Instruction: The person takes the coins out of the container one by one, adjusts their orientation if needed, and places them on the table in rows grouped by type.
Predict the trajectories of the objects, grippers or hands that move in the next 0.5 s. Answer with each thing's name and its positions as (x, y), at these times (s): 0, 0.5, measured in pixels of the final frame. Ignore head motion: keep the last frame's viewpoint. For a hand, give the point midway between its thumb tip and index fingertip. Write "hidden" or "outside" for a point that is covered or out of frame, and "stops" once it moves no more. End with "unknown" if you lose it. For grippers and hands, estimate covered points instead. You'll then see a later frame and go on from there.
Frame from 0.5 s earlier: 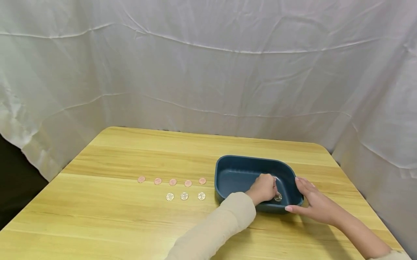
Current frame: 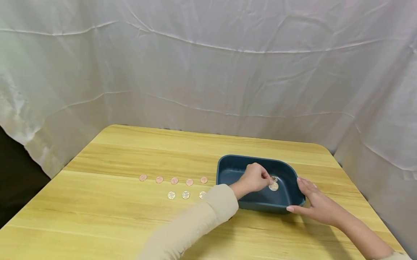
gold coin: (274, 186) (256, 180)
left hand: (272, 184) (254, 178)

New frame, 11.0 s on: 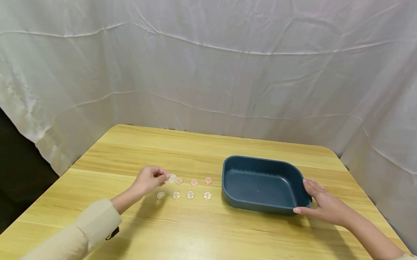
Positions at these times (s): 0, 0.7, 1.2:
gold coin: (172, 178) (142, 188) (141, 192)
left hand: (170, 177) (139, 190) (139, 193)

